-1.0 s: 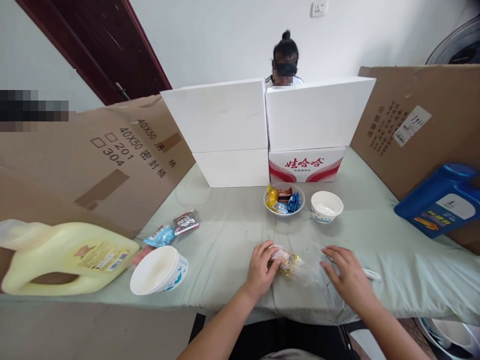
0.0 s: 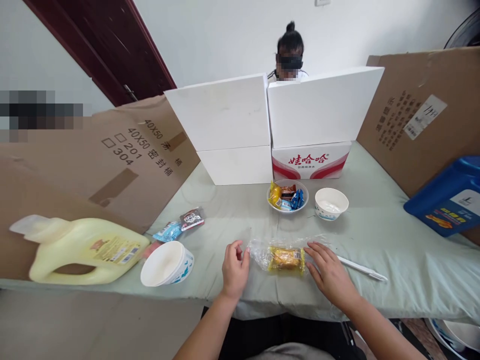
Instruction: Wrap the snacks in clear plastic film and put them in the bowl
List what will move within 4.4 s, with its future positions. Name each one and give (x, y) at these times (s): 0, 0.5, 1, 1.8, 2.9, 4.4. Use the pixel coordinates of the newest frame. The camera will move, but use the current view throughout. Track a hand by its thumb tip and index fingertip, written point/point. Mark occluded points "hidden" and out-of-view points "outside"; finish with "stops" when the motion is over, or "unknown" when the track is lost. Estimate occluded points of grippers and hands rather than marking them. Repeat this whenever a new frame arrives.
yellow packaged snack cake: (287, 259) (287, 259) (284, 264) (285, 187) (288, 194) (288, 194)
clear plastic film: (283, 255) (287, 252) (282, 265) (282, 272) (283, 268) (280, 279)
left hand: (247, 250)/(245, 246) (259, 254)/(265, 255) (280, 309)/(290, 312) (288, 194)/(280, 181) (268, 329)/(273, 295) (255, 231)/(249, 231)
right hand: (308, 261)/(303, 249) (310, 253)/(306, 254) (306, 256)/(299, 252) (309, 264)/(306, 262) (313, 288)/(308, 267) (288, 264)/(288, 242)

